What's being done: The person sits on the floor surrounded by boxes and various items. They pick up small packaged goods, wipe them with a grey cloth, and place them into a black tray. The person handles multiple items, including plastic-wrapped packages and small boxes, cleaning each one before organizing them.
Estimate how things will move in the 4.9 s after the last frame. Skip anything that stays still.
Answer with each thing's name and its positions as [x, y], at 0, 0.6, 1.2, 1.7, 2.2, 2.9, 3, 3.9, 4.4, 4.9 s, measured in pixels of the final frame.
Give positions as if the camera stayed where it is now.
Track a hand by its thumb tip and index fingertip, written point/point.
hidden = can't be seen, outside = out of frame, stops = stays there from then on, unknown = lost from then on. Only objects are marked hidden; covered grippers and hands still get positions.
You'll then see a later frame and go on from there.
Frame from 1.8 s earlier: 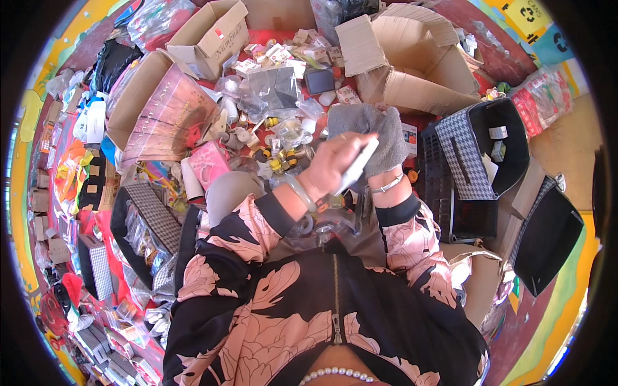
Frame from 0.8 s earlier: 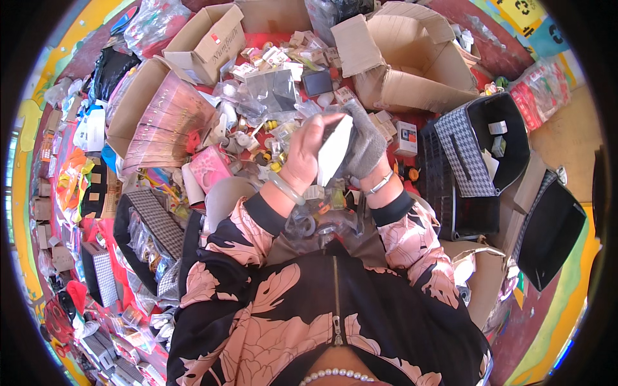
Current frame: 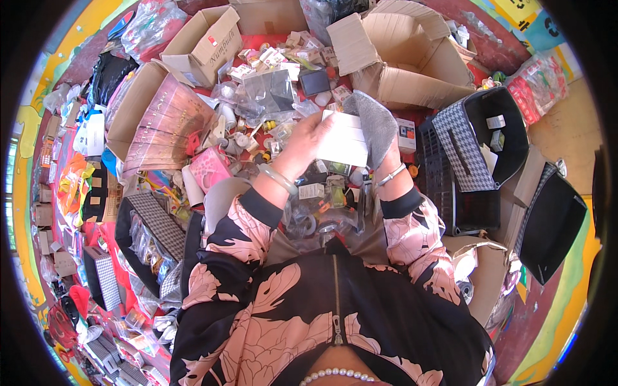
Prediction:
grey cloth: [375, 127] [338, 135] [377, 138] [346, 137] [348, 167] [346, 149] [365, 141] [338, 116] [355, 139] [381, 108]
white square switch plate: [342, 139] [320, 136] [340, 134] [322, 127] [334, 141] [355, 126] [361, 125] [317, 131] [342, 149] [328, 121]
left hand: [333, 117]/[339, 120] [308, 111]/[328, 114] [321, 116]/[322, 105] [308, 106]/[311, 109] [329, 113]/[321, 120] [309, 109]/[319, 113] [329, 122]/[338, 119] [307, 111]/[331, 107] [330, 123]/[353, 127] [305, 113]/[330, 105]
right hand: [361, 108]/[352, 100] [337, 127]/[341, 101] [378, 111]/[352, 104] [352, 125]/[338, 107] [359, 116]/[337, 115] [393, 104]/[371, 103] [397, 106]/[376, 103] [338, 146]/[329, 114] [368, 103]/[363, 122] [425, 103]/[401, 90]

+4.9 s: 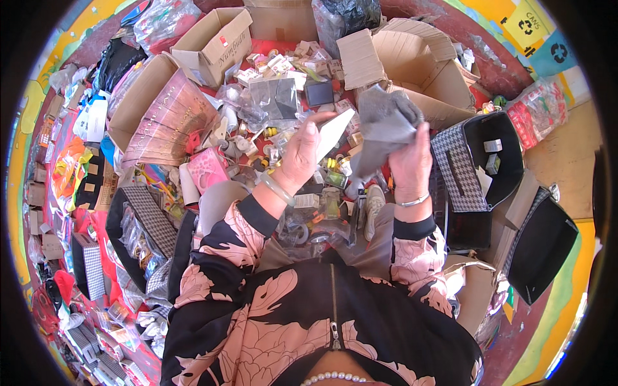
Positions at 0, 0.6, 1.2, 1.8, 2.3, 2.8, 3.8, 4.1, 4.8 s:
grey cloth: [384, 125] [352, 127] [345, 125] [427, 125] [335, 146] [384, 143] [358, 138] [357, 136] [346, 141]
white square switch plate: [333, 133] [336, 147] [335, 148] [314, 129] [320, 147] [339, 149] [337, 139] [340, 137] [315, 121]
left hand: [312, 124]/[336, 118] [324, 133]/[337, 127] [319, 132]/[342, 132] [276, 108]/[323, 108] [307, 120]/[337, 119] [313, 118]/[344, 124] [324, 116]/[337, 119] [322, 118]/[342, 117] [295, 111]/[309, 97]
right hand: [427, 123]/[405, 109] [355, 133]/[351, 125] [357, 132]/[351, 124] [476, 143]/[455, 109] [357, 136]/[351, 123] [405, 126]/[382, 111] [369, 122]/[364, 111] [368, 122]/[360, 111] [352, 138]/[353, 131]

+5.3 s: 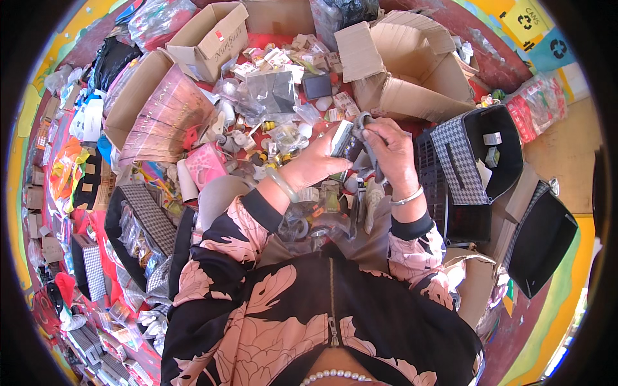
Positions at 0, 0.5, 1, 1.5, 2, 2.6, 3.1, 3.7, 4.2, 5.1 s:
grey cloth: [365, 140] [379, 149] [325, 158] [329, 123] [356, 195] [369, 198] [361, 186] [364, 200] [386, 207] [406, 176]
white square switch plate: [345, 141] [340, 136] [316, 117] [328, 120] [285, 110] [156, 284] [197, 281] hidden hidden hidden
left hand: [351, 165]/[357, 119] [341, 150]/[348, 116] [290, 104]/[314, 94] [331, 125]/[333, 112] [254, 97]/[284, 83] [149, 286]/[146, 272] [211, 285]/[189, 279] [210, 277]/[200, 270] [188, 266]/[184, 264] [270, 149]/[267, 150]
right hand: [366, 134]/[367, 128] [386, 124]/[387, 119] [329, 151]/[329, 144] [333, 135]/[332, 125] [361, 165]/[359, 162] [369, 168]/[365, 170] [358, 169]/[355, 172] [365, 175]/[362, 174] [413, 177]/[400, 174] [425, 156]/[408, 153]

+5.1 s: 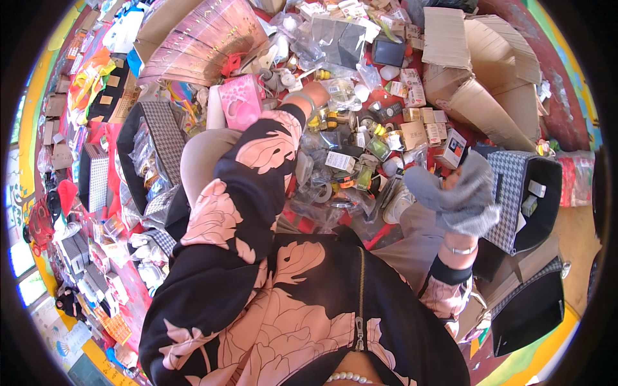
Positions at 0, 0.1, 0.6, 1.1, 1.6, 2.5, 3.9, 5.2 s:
grey cloth: [459, 196] [463, 200] [456, 199] [461, 185] [461, 170] [457, 167] [397, 149] [454, 165]
white switch in clear zip bag: hidden [321, 143] [314, 151] [310, 97] [395, 101] [416, 128] [393, 101] [412, 122]
left hand: [319, 99]/[316, 99] [307, 126]/[305, 126] [310, 164]/[304, 159] [308, 105]/[310, 97] [381, 113]/[401, 89] [402, 87]/[428, 96] [386, 92]/[408, 103] [407, 82]/[431, 95]
right hand: [486, 187]/[471, 173] [498, 194]/[482, 180] [493, 184]/[477, 174] [468, 185]/[466, 172] [443, 162]/[443, 140] [418, 153]/[460, 118] [384, 123]/[404, 109] [427, 147]/[447, 132]

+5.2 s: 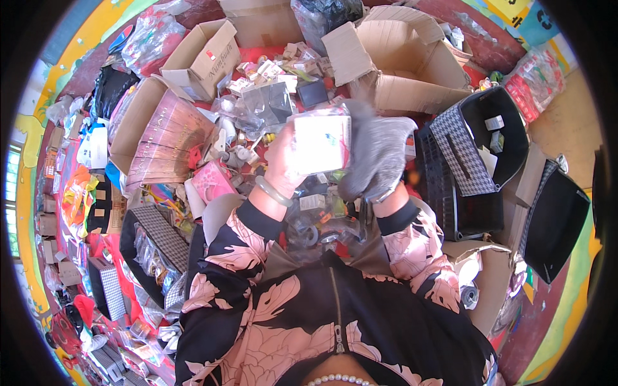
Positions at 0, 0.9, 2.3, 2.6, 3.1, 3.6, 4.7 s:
grey cloth: [377, 152] [308, 144] [349, 142] [372, 135] [357, 143] [346, 145] [344, 146]
white switch in clear zip bag: [322, 142] [278, 137] [312, 148] [309, 125] [321, 147] [321, 156] [310, 147]
left hand: [300, 117]/[327, 114] [281, 130]/[284, 124] [309, 151]/[311, 132] [301, 129]/[297, 110] [319, 135]/[317, 120] [329, 140]/[328, 137] [289, 116]/[295, 121]
right hand: [348, 153]/[357, 132] [299, 134]/[299, 129] [331, 124]/[333, 117] [358, 131]/[360, 112] [343, 136]/[344, 119] [345, 125]/[336, 124] [346, 123]/[339, 125]

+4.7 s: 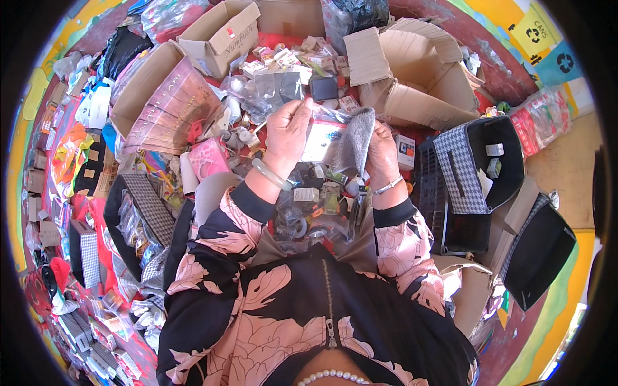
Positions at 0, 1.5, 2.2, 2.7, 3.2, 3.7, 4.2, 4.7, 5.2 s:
grey cloth: [355, 143] [344, 156] [353, 156] [365, 155] [404, 142] [363, 151] [394, 142] [375, 134] [383, 148]
white switch in clear zip bag: [323, 138] [318, 140] [318, 128] [345, 138] [342, 136] [351, 131] [346, 132] [347, 144] [348, 151]
left hand: [310, 103]/[314, 110] [303, 101]/[298, 105] [279, 94]/[290, 103] [321, 107]/[323, 111] [335, 138]/[344, 124] [350, 137]/[353, 122] [337, 131]/[343, 120] [345, 144]/[351, 134] [347, 138]/[356, 136]
right hand: [361, 122]/[354, 122] [355, 148]/[349, 128] [355, 133]/[344, 117] [375, 128]/[373, 127] [432, 128]/[416, 118] [377, 133]/[368, 129] [422, 125]/[404, 114] [387, 135]/[381, 126] [388, 129]/[386, 128]

